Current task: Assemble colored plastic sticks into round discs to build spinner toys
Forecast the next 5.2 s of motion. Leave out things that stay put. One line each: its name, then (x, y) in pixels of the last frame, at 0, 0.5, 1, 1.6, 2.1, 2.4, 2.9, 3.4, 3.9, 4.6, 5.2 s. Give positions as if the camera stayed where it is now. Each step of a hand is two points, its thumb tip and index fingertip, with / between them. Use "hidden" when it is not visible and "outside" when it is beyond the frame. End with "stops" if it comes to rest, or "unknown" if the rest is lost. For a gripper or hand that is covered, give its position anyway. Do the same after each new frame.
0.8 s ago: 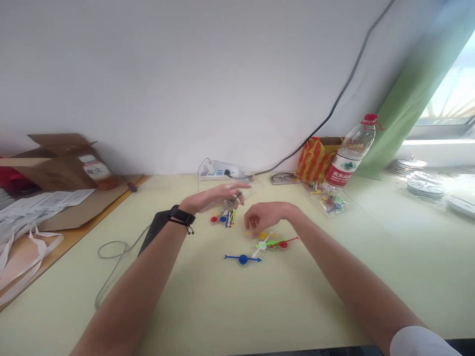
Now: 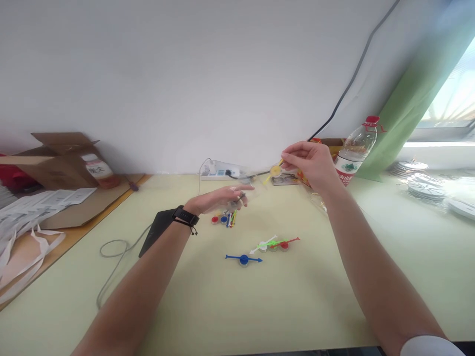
clear plastic zip bag: (242, 198) (245, 197) (251, 201) (248, 196) (242, 183) (242, 186) (254, 207) (257, 210) stops
black arrow spinner: (242, 198) hidden hidden (235, 205) (241, 196) (244, 192) (258, 212) (261, 215) stops
yellow arrow spinner: (275, 171) (252, 190) (248, 198) (244, 207) (240, 191) (238, 189) (254, 209) stops
white arrow spinner: (263, 245) (263, 245) (263, 245) (263, 245) (263, 245) (264, 245) (265, 227) (265, 183) (266, 194) (267, 197) (263, 194)
left hand: (241, 193)/(254, 189) (247, 194)/(258, 188) (253, 204)/(265, 199) (246, 183)/(262, 195) (240, 175)/(246, 184) (254, 194)/(244, 183) (260, 218)/(259, 204) (260, 219)/(258, 210) stops
right hand: (281, 155)/(285, 156) (258, 180)/(264, 183) (255, 196)/(262, 196) (265, 184)/(266, 188) (279, 190)/(277, 192) (278, 253)/(272, 241) (273, 223)/(269, 226) (277, 182)/(272, 186) (273, 193)/(271, 197) (276, 189)/(277, 197) (268, 189)/(271, 195)

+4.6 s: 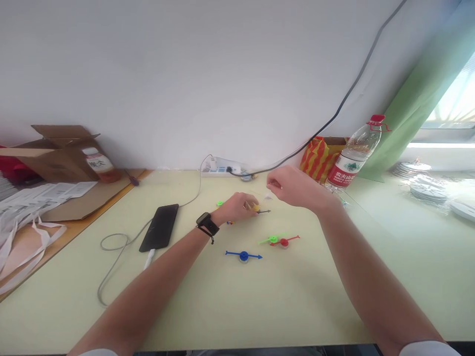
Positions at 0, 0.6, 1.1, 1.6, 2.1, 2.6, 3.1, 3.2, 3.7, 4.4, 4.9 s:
green arrow spinner: (273, 239) (273, 239) (274, 239) (258, 213) (267, 177) (269, 171) (256, 191) (254, 195) (256, 203) (256, 206) (255, 210)
left hand: (258, 216)/(259, 208) (261, 217)/(261, 207) (260, 206)/(259, 198) (258, 216)/(256, 208) (261, 220)/(259, 209) (261, 219)/(260, 205) (258, 220)/(260, 206) (259, 220)/(259, 208) (259, 218)/(254, 212) (259, 214)/(259, 204) (256, 209)/(254, 204)
right hand: (277, 187)/(277, 195) (269, 187)/(272, 193) (273, 245)/(264, 238) (265, 209)/(262, 210) (274, 174)/(271, 175) (280, 170)/(275, 170) (268, 186)/(263, 189) (265, 188)/(260, 191) (264, 197)/(259, 200) (254, 192)/(266, 206) (276, 197)/(278, 198)

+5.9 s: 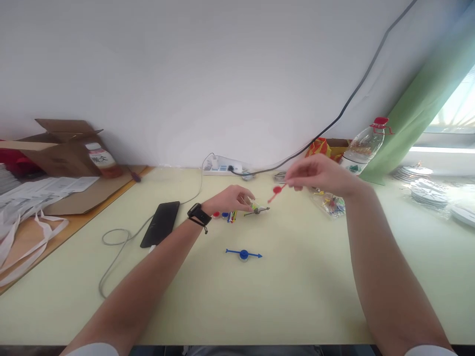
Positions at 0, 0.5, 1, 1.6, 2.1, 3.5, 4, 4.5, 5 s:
red arrow spinner: (277, 190) (272, 183) (272, 193) (263, 206) hidden (260, 205) stops
blue arrow spinner: (243, 254) (243, 254) (243, 254) (243, 254) (243, 254) (266, 167) (264, 185) (264, 191) (260, 201)
left hand: (255, 212)/(255, 202) (257, 212)/(257, 204) (258, 214)/(259, 205) (260, 216)/(261, 208) (264, 211)/(257, 210) (255, 183)/(257, 169) (256, 182)/(258, 171) (259, 188)/(263, 185) (257, 193)/(258, 194)
right hand: (289, 186)/(288, 186) (281, 181)/(279, 185) (279, 184)/(273, 191) (269, 191)/(263, 199) (252, 192)/(258, 205) (271, 173)/(272, 175) (270, 187)/(269, 191) (274, 194)/(271, 197) (266, 194)/(267, 200)

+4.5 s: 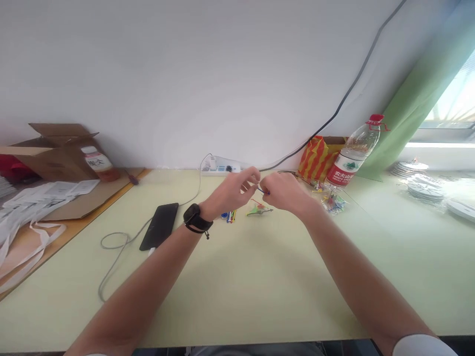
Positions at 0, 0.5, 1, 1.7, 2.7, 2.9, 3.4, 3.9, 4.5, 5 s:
clear plastic zip bag: (258, 203) (257, 201) (253, 203) (254, 199) (259, 249) (259, 249) (259, 248) (261, 251) (261, 264) (260, 256)
black arrow spinner: (260, 212) (258, 211) (254, 212) (254, 210) (259, 268) (260, 268) (259, 265) (261, 269) (261, 283) (260, 275)
white arrow spinner: hidden hidden hidden hidden (265, 258) (266, 258) (264, 257) (267, 260) (267, 273) (266, 264)
green arrow spinner: (255, 210) (252, 209) (250, 209) (247, 209) (250, 259) (250, 259) (251, 257) (253, 260) (252, 271) (250, 265)
red arrow spinner: (260, 207) (258, 206) (256, 204) (253, 202) (254, 251) (255, 250) (255, 248) (257, 251) (256, 262) (255, 255)
blue arrow spinner: (263, 191) (259, 201) (257, 200) (254, 198) (258, 245) (258, 245) (258, 243) (260, 246) (261, 258) (258, 251)
left hand: (258, 188)/(261, 185) (255, 193)/(256, 194) (251, 190)/(253, 195) (255, 197)/(251, 179) (254, 226)/(252, 229) (254, 226)/(254, 222) (248, 220)/(251, 220) (255, 227)/(253, 222) (261, 233)/(259, 238) (257, 228)/(255, 234)
right hand: (272, 193)/(269, 196) (264, 193)/(265, 200) (252, 208)/(249, 202) (261, 194)/(260, 175) (269, 228)/(265, 227) (271, 225)/(266, 221) (273, 224)/(268, 225) (268, 225)/(267, 226) (261, 232)/(262, 239) (269, 228)/(272, 233)

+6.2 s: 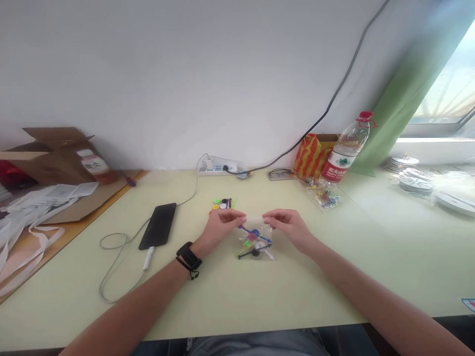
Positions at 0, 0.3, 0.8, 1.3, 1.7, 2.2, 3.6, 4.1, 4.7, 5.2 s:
clear plastic zip bag: (255, 238) (256, 241) (254, 249) (254, 243) (253, 240) (257, 236) (255, 237) (257, 244) (254, 252) (260, 261)
black arrow spinner: (255, 252) (257, 255) (254, 263) (254, 257) (254, 254) (257, 247) (255, 246) (257, 254) (252, 262) (260, 269)
white arrow spinner: (260, 245) (262, 247) (259, 256) (259, 250) (258, 246) (262, 240) (260, 239) (262, 247) (258, 255) (266, 262)
green arrow spinner: (247, 244) (249, 247) (246, 254) (246, 249) (246, 247) (249, 241) (248, 241) (249, 247) (244, 253) (250, 260)
red arrow spinner: (252, 237) (253, 239) (251, 245) (250, 241) (250, 239) (253, 233) (252, 233) (253, 239) (249, 246) (255, 253)
blue arrow spinner: (255, 233) (256, 235) (254, 242) (253, 237) (253, 235) (256, 229) (255, 229) (257, 235) (254, 242) (260, 249)
left hand: (246, 220)/(246, 216) (248, 222)/(247, 219) (255, 228)/(255, 228) (249, 222)/(252, 223) (248, 220)/(249, 222) (245, 220)/(246, 216) (249, 224)/(249, 219) (250, 225)/(248, 231) (255, 235)/(253, 239) (254, 243)/(242, 245)
right hand: (266, 220)/(263, 218) (266, 220)/(263, 215) (258, 227)/(259, 234) (266, 222)/(265, 229) (264, 223)/(261, 222) (268, 219)/(263, 214) (263, 223)/(261, 224) (261, 228)/(262, 233) (261, 235)/(269, 241) (268, 244)/(275, 251)

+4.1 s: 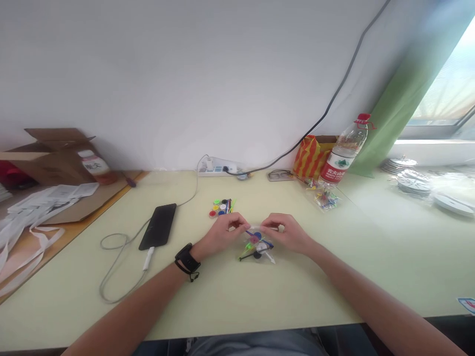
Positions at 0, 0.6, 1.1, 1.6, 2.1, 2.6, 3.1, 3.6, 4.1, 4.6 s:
clear plastic zip bag: (257, 244) (254, 252) (260, 261) (325, 238) (343, 213) (342, 217) stops
black arrow spinner: (257, 254) (252, 262) (259, 269) hidden hidden hidden hidden hidden hidden hidden
white arrow spinner: (262, 247) (258, 255) (266, 263) hidden hidden hidden hidden hidden hidden hidden
green arrow spinner: (249, 247) (244, 253) (250, 260) hidden hidden hidden hidden hidden hidden hidden
red arrow spinner: (253, 239) (249, 246) (255, 254) hidden hidden hidden hidden hidden hidden hidden
blue arrow spinner: (257, 235) (254, 242) (260, 250) hidden hidden hidden hidden hidden hidden hidden
bunch of colored plastic sticks: (229, 206) (229, 206) (229, 206) (229, 206) (229, 206) (227, 207) (262, 229) (264, 225) (270, 220) (272, 216)
red plastic disc: (212, 213) (212, 213) (212, 213) (212, 213) (212, 213) (222, 217) (232, 221) (242, 226) (253, 231) (253, 231)
blue plastic disc: (222, 213) (222, 213) (222, 213) (222, 213) (222, 213) (221, 214) (254, 224) (256, 218) (260, 214) (263, 208)
yellow plastic disc: (216, 208) (216, 208) (216, 208) (216, 208) (216, 208) hidden hidden hidden (243, 220) (243, 222)
green plastic disc: (217, 202) (217, 202) (217, 202) (217, 202) (217, 202) (231, 207) (248, 212) (247, 212) (244, 215) (236, 225)
white plastic disc: (223, 207) (223, 207) (223, 207) (223, 207) (223, 207) (236, 212) (250, 218) stops
black plastic disc: (224, 202) (224, 202) (224, 202) (224, 202) (224, 202) (224, 202) (256, 213) stops
left hand: (250, 226)/(248, 232) (254, 235)/(253, 239) (254, 243)/(242, 245) (263, 251)/(252, 263) (264, 252)/(253, 263) (230, 212)/(226, 197) (257, 230)/(256, 207) (245, 215)/(248, 213) (249, 224)/(251, 217) (253, 223)/(239, 226)
right hand: (261, 229)/(262, 234) (261, 236)/(269, 242) (268, 244)/(275, 251) (346, 235)/(338, 235) (354, 235)/(344, 233) (282, 245)/(272, 227) (257, 238)/(255, 208) (267, 226)/(256, 219) (274, 218)/(270, 221) (274, 217)/(273, 218)

